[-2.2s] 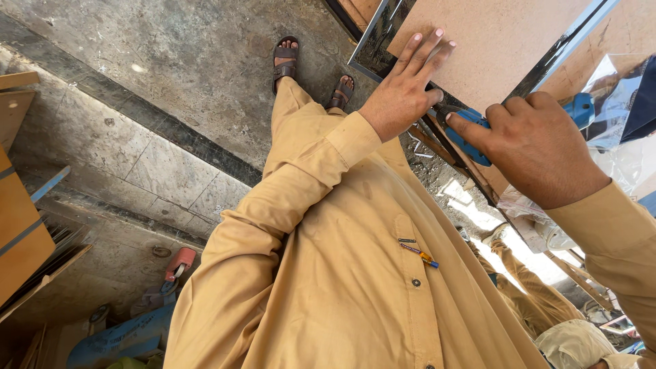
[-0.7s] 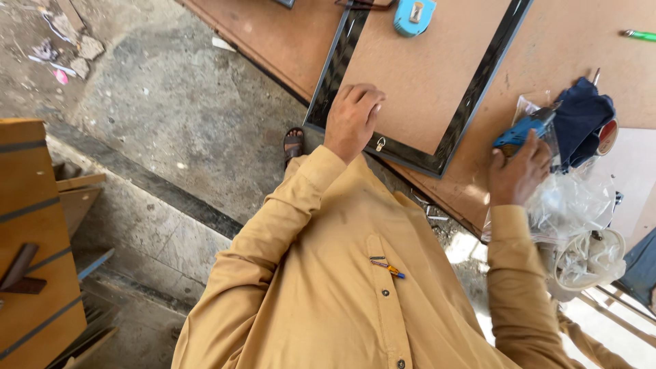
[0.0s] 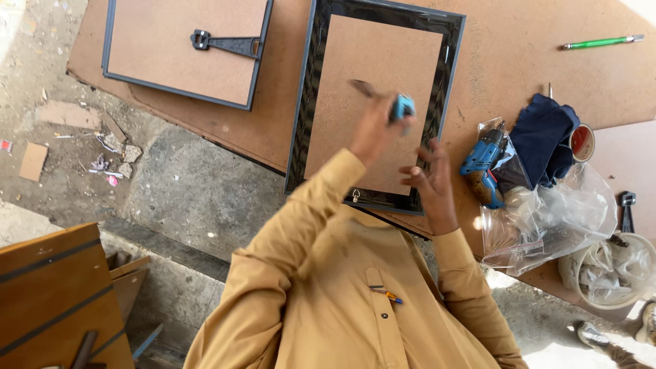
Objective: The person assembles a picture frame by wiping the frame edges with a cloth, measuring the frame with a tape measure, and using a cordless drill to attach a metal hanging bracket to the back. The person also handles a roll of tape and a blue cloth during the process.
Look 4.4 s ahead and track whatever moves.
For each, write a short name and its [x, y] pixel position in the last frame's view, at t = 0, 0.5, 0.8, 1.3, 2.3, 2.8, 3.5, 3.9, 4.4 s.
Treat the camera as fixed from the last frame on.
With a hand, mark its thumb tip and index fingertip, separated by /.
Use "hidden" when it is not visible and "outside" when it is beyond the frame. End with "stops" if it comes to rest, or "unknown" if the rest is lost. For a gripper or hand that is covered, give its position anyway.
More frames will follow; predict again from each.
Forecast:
light blue tape measure: [402, 109] [575, 153] [573, 143] [595, 161] [526, 138] hidden hidden hidden hidden
small black picture frame with stand: hidden hidden outside outside outside outside [348, 77] [342, 89] [354, 106]
roll of black patterned tape: [581, 142] [581, 142] [581, 142] [581, 142] [581, 142] [581, 142] [581, 142] [581, 142] [557, 145]
left hand: [410, 121]/[402, 104] [328, 164]/[321, 157] [293, 175]/[287, 171] [293, 176]/[280, 167] [263, 170]/[264, 164] [276, 157]/[280, 155] [302, 128]/[301, 118] [292, 128]/[289, 116] [310, 139]/[310, 130]
right hand: [412, 166]/[428, 142] [551, 155]/[584, 138] [560, 144]/[588, 134] [547, 145]/[560, 139] outside outside [345, 155]/[340, 153] [474, 181]/[469, 170] [541, 172]/[552, 155]

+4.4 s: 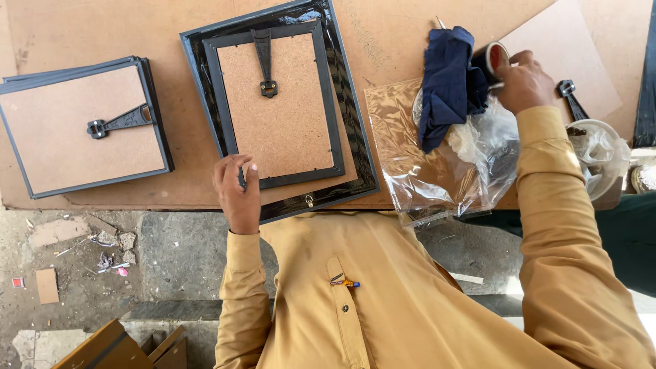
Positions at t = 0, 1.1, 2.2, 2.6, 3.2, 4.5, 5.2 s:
roll of black patterned tape: [492, 64] [299, 230] [295, 236] [283, 246] [289, 256] [283, 247] [281, 288]
left hand: [253, 167]/[249, 160] [326, 265]/[316, 239] [332, 260]/[311, 222] [297, 250]/[301, 230] [296, 243]/[316, 233] [312, 259]/[316, 227] [303, 247]/[310, 262]
right hand: [495, 94]/[497, 73] [337, 225]/[322, 184] [323, 204]/[311, 195] [337, 216]/[319, 216] [341, 243]/[326, 232] [325, 227]/[324, 208] [335, 269]/[327, 249]

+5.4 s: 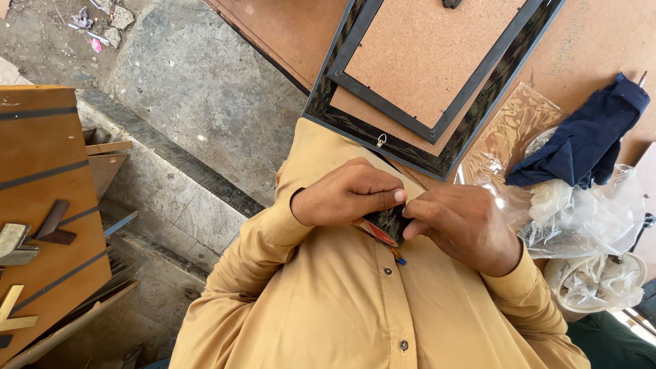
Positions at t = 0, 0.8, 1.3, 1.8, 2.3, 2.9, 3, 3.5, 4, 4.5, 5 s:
small black picture frame with stand: [433, 46] [433, 46] [433, 46] [433, 46] [433, 46] [433, 46] [433, 46] [433, 46] [433, 46] [504, 40] [458, 38]
roll of black patterned tape: [384, 224] [384, 225] [386, 225] [385, 224] [397, 188] [396, 182] [394, 180] [392, 179] [383, 157] [355, 145] [365, 137]
left hand: [405, 194]/[383, 207] [406, 196]/[386, 204] [407, 193]/[389, 202] [416, 191]/[405, 196] [405, 235]/[390, 208] [406, 219]/[390, 204] [405, 216]/[389, 202] [403, 215]/[386, 202] [392, 190]/[376, 180] [366, 172]/[352, 164] [370, 173]/[363, 149]
right hand: [401, 230]/[413, 210] [401, 232]/[419, 214] [417, 219]/[417, 206] [415, 221]/[422, 211] [427, 197]/[430, 190] [418, 201]/[425, 200] [417, 200]/[425, 198] [415, 201]/[421, 198] [421, 170]/[427, 165] [526, 85]/[548, 87] [461, 102]/[461, 109]

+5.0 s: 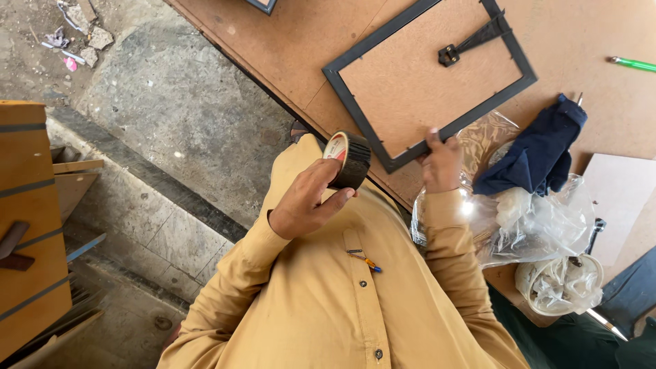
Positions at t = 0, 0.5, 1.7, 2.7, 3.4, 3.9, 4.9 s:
small black picture frame with stand: [430, 72] [416, 83] stops
roll of black patterned tape: [346, 161] [352, 152] [348, 163] [332, 168] [335, 169] [331, 166] [338, 166]
dark blue cloth: [535, 149] [535, 149] [535, 149] [535, 149] [535, 149] [540, 152] [493, 94]
left hand: [350, 194]/[344, 171] [354, 187]/[353, 177] [360, 169]/[349, 170] [345, 177]/[328, 176] [349, 161]/[327, 164] [344, 159]/[326, 154] [347, 162]/[332, 160]
right hand: [435, 128]/[435, 134] [377, 178]/[386, 157] [496, 98]/[502, 106] [492, 96]/[503, 105] [474, 148]/[485, 148] [540, 163]/[587, 148] [475, 101]/[483, 95]

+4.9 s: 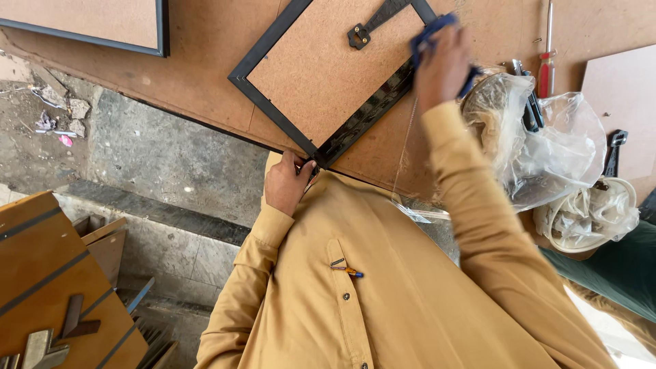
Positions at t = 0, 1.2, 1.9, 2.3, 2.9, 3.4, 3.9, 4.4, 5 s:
roll of black patterned tape: [305, 169] [299, 161] [307, 165] [312, 164] [310, 165] [314, 164] [259, 183] [234, 149] [268, 36]
dark blue cloth: [436, 43] [483, 29] stops
dark utility knife: [529, 100] [529, 100] [453, 122] [481, 155] [338, 168] [346, 125] [293, 143] [311, 131] [417, 119]
crumpled translucent plastic bag: [543, 144] [543, 144] [543, 144] [540, 156] [511, 163] stops
left hand: [313, 162]/[298, 165] [308, 158]/[302, 152] [314, 162]/[305, 164] [319, 163]/[309, 163] [318, 161]/[308, 165] [317, 164]/[312, 162] [243, 168]/[246, 164] [225, 136]/[228, 129] [295, 27]/[288, 13]
right hand: [423, 56]/[428, 47] [548, 93]/[553, 88] [459, 137]/[465, 129] [467, 174]/[480, 158] [342, 183]/[348, 167] [348, 143]/[352, 127] [299, 157]/[305, 123] [325, 142]/[321, 116] [406, 114]/[405, 103]

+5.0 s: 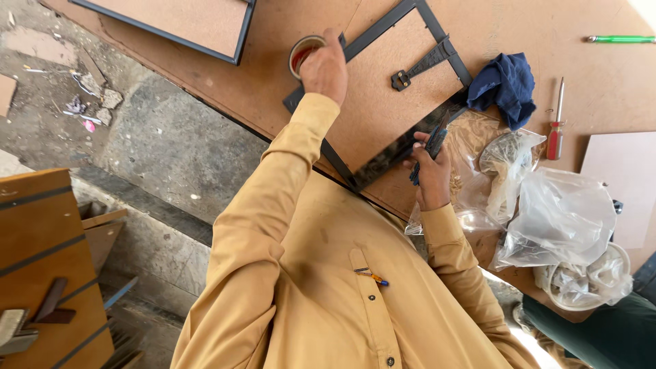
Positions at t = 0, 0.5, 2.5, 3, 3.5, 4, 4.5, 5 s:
roll of black patterned tape: [308, 56] [316, 125] [296, 190] [289, 182] stops
dark blue cloth: [503, 88] [503, 88] [503, 88] [480, 80] [299, 149] [381, 40] [421, 113] [526, 101]
dark utility knife: [428, 154] [414, 136] hidden [432, 21] [432, 21] [432, 21] [432, 21] hidden
left hand: [333, 53]/[329, 40] [315, 117]/[316, 113] [299, 186]/[300, 169] [300, 174]/[296, 179] [300, 176]/[299, 177] [302, 178]/[297, 185] [300, 176]/[296, 181] [296, 174]/[298, 179]
right hand: [418, 148]/[419, 138] [392, 143]/[398, 120] unknown

